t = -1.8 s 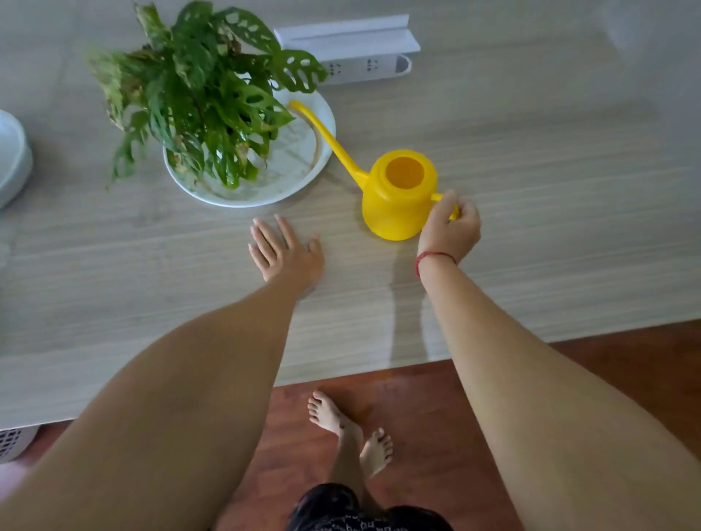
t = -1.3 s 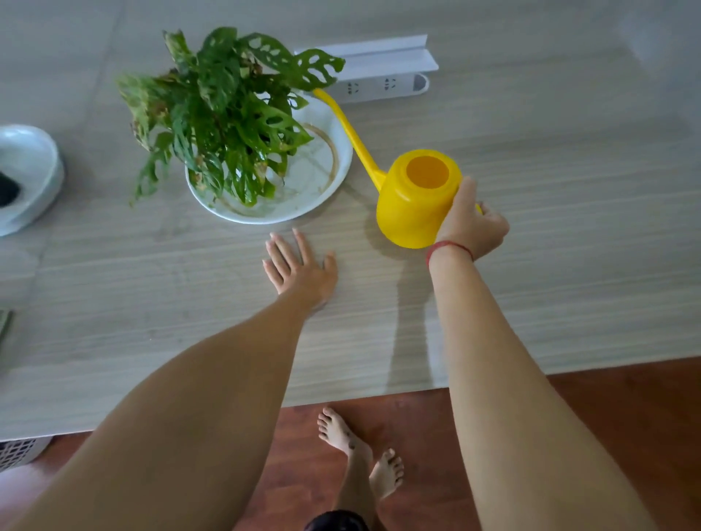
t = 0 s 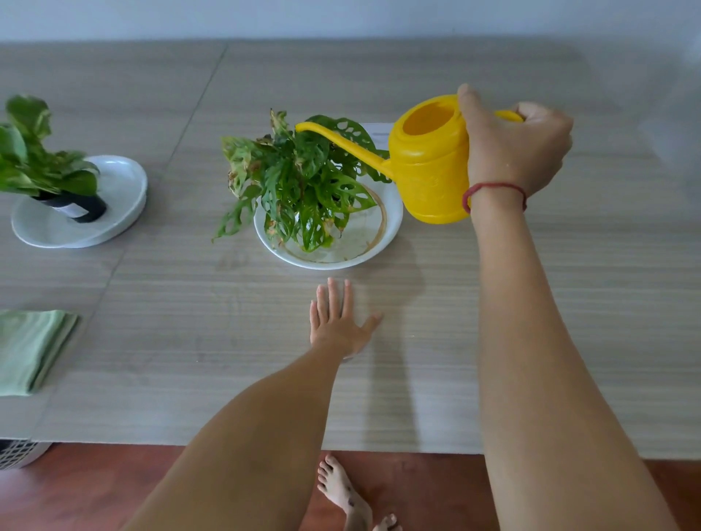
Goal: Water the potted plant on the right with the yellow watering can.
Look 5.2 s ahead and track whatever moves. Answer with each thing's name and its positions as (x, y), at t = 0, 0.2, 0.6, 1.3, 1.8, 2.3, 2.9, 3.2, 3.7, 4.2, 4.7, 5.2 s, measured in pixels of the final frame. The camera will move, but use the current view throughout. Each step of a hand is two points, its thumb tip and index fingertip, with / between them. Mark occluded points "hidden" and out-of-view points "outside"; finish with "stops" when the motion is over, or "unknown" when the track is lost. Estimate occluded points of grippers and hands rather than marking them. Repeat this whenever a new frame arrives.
yellow watering can: (432, 161) (439, 158) (455, 157) (452, 165) (443, 153) (453, 172) (445, 154) (436, 162) (453, 186) (459, 181) (476, 183) (456, 170)
right hand: (466, 80)/(499, 141) (474, 75)/(511, 138) (497, 73)/(533, 136) (495, 83)/(531, 147) (488, 66)/(524, 134) (498, 91)/(533, 157) (495, 68)/(528, 138) (478, 79)/(512, 143) (502, 108)/(531, 176) (509, 105)/(540, 171) (524, 103)/(559, 172) (505, 90)/(538, 158)

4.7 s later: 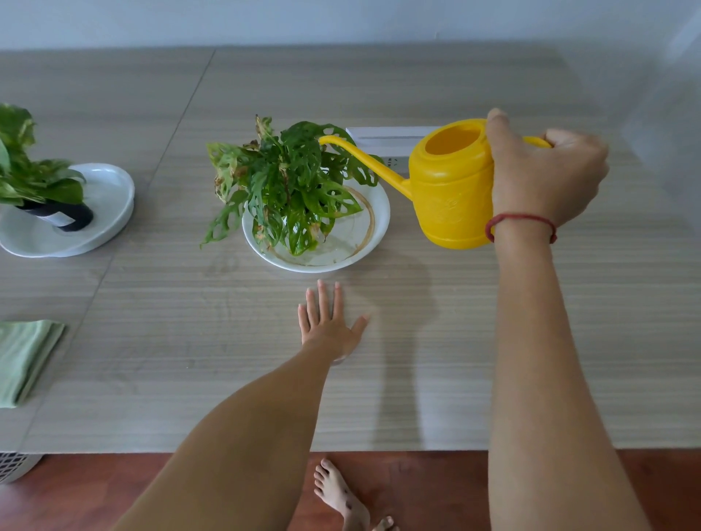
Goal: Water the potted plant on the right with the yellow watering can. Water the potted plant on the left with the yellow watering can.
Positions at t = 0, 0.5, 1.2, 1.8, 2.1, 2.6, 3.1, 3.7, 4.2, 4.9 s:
yellow watering can: (453, 185) (434, 174) (389, 156) (400, 176) (416, 180) (432, 175) (426, 177) (399, 201) (183, 182) (55, 154)
left hand: (367, 314)/(337, 283) (368, 313)/(336, 283) (366, 313)/(336, 283) (368, 314)/(336, 283) (369, 314)/(337, 283) (369, 314)/(337, 283) (368, 313)/(337, 283) (361, 310)/(329, 282) (217, 283)/(191, 276) (133, 283)/(87, 283)
right hand: (496, 108)/(531, 174) (478, 96)/(511, 160) (423, 74)/(462, 136) (434, 97)/(475, 159) (455, 101)/(493, 164) (480, 95)/(509, 161) (472, 98)/(500, 161) (443, 133)/(468, 189) (215, 108)/(237, 163) (70, 103)/(97, 135)

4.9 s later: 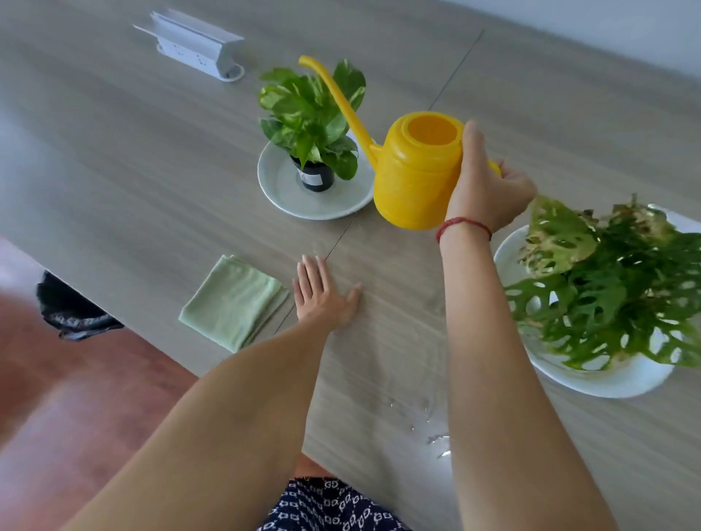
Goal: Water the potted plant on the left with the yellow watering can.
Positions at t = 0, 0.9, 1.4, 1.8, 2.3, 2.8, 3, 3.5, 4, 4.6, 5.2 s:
yellow watering can: (418, 171) (438, 108) (436, 116) (451, 103) (446, 102) (439, 87) (431, 88) (453, 85) (445, 83) (472, 100) (466, 105)
right hand: (471, 123)/(484, 175) (487, 23)/(516, 88) (481, 24)/(511, 89) (505, 11)/(530, 79) (497, 3)/(525, 73) outside/(519, 58) outside/(511, 47) outside/(536, 41) outside/(533, 32) outside/(564, 54) outside/(552, 59)

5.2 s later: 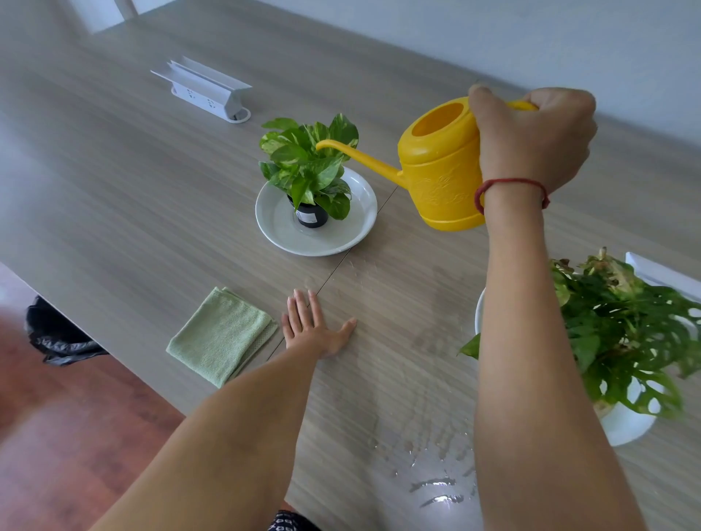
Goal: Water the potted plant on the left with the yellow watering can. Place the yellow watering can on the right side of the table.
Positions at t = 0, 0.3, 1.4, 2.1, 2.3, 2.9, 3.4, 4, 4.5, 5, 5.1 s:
yellow watering can: (444, 166) (445, 158) (429, 158) (428, 169) (431, 172) (418, 191) (403, 222) outside outside outside outside
left hand: (357, 320)/(309, 291) (358, 320)/(310, 292) (357, 319)/(310, 291) (358, 320)/(310, 292) (357, 319)/(310, 292) (357, 320)/(310, 292) (354, 320)/(309, 291) (465, 355)/(431, 334) (618, 519)/(570, 487) outside/(592, 475) outside/(593, 474)
right hand: (482, 83)/(516, 134) (491, 78)/(521, 132) (472, 81)/(495, 135) (467, 94)/(495, 148) (473, 96)/(497, 150) (462, 124)/(480, 177) (459, 190)/(460, 241) outside outside outside outside

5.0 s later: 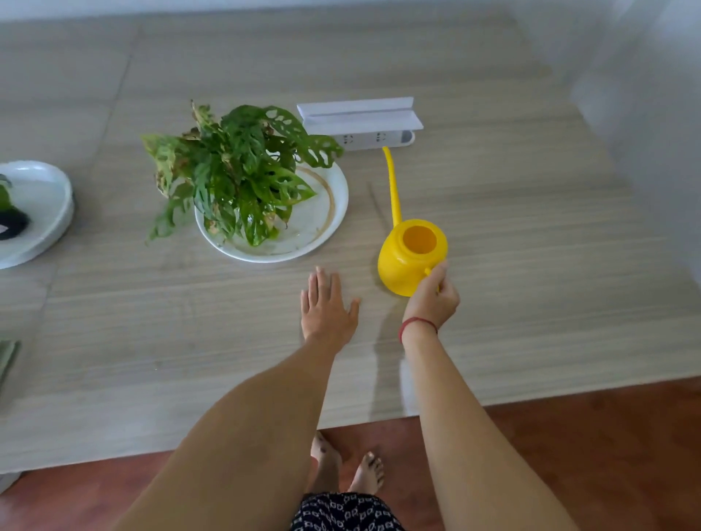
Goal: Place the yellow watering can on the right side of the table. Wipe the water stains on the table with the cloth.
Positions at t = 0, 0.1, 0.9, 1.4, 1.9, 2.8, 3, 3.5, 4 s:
light green folded cloth: (7, 359) (7, 359) (7, 359) outside (30, 358) (93, 309) (94, 299) (146, 264) (165, 274)
left hand: (354, 296)/(330, 270) (354, 295)/(330, 269) (72, 337)/(45, 325) outside outside outside stops
right hand: (446, 264)/(420, 281) (442, 268)/(420, 281) (119, 294)/(140, 267) outside outside (0, 309)/(26, 284) (5, 299)/(26, 271) (68, 257)/(85, 235) (89, 270)/(108, 247)

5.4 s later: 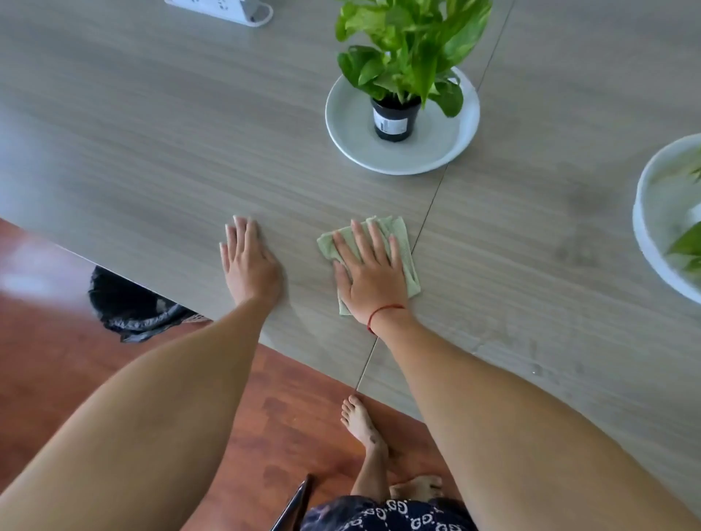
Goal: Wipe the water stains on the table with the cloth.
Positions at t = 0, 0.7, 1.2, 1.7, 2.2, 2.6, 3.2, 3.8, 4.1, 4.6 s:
light green folded cloth: (371, 265) (500, 294) (564, 365) (497, 319) outside (596, 349) (695, 431) (603, 324) (577, 250) (571, 303)
left hand: (255, 243)/(246, 219) (373, 275)/(356, 245) (403, 285)/(384, 255) (400, 284)/(384, 252) (485, 314)/(471, 277) (483, 313)/(472, 275) (486, 314)/(474, 276) (466, 236)/(461, 219) (462, 234)/(458, 203) (464, 232)/(461, 200)
right hand: (341, 261)/(340, 235) (470, 281)/(482, 254) (531, 351)/(534, 318) (466, 315)/(467, 280) (676, 420)/(682, 386) (563, 327)/(581, 300) (673, 393)/(695, 375) (578, 296)/(597, 278) (549, 227)/(573, 207) (543, 287)/(549, 260)

